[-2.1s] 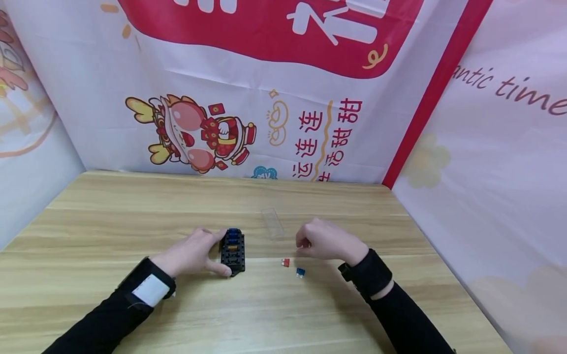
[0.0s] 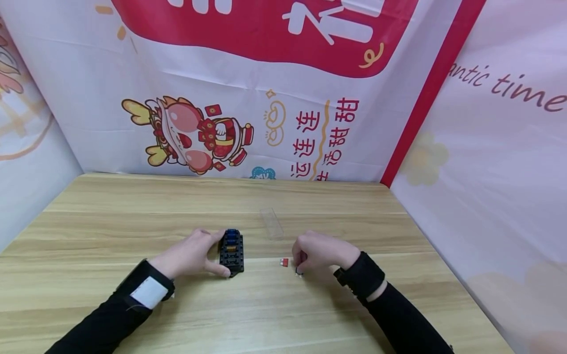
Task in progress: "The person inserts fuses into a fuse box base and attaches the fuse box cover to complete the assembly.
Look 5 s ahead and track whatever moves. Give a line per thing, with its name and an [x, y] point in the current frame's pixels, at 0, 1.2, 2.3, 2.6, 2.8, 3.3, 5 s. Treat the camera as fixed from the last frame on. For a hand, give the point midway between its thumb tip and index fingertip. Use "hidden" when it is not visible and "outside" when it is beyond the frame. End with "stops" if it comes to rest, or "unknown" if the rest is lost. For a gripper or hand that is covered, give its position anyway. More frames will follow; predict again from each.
blue blade fuse: [298, 270] [296, 269] [295, 268] [296, 268] [296, 267] [295, 268] [287, 249]
right hand: [294, 269] [295, 268] [296, 269] [296, 269] [296, 269] [295, 270] [282, 253]

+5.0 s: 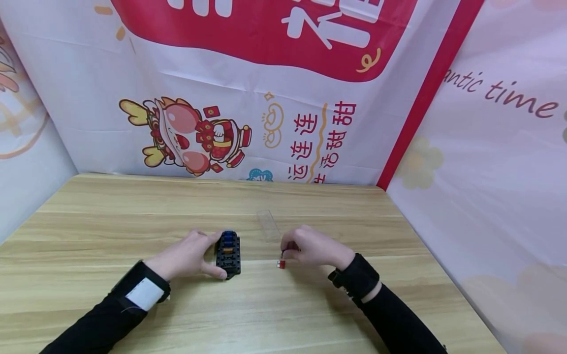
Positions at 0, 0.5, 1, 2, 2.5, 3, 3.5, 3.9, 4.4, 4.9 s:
blue blade fuse: [284, 251] [280, 252] [273, 253] [257, 252] [248, 251] [238, 251] [228, 251] stops
right hand: [279, 255] [276, 253] [269, 254] [253, 253] [244, 251] unknown

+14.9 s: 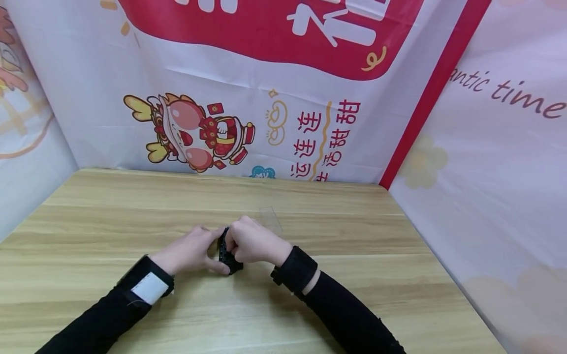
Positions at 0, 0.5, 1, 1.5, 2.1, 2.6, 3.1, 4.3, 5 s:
right hand: [231, 250] [230, 247] [234, 229] [252, 229] [264, 236] [274, 241] [279, 251] [279, 262] [280, 263]

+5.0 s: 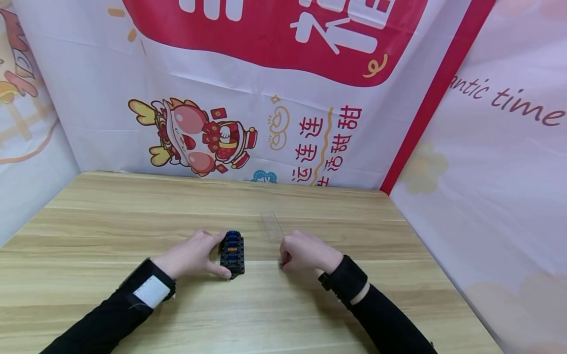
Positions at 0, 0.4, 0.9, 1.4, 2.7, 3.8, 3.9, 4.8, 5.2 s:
red blade fuse: [282, 264] [281, 264] [282, 263] [284, 262] [275, 252] [267, 253] [266, 252] [255, 251] [251, 250]
right hand: [281, 267] [283, 265] [284, 265] [285, 261] [270, 254] [262, 254] [262, 252] [251, 250] [246, 251]

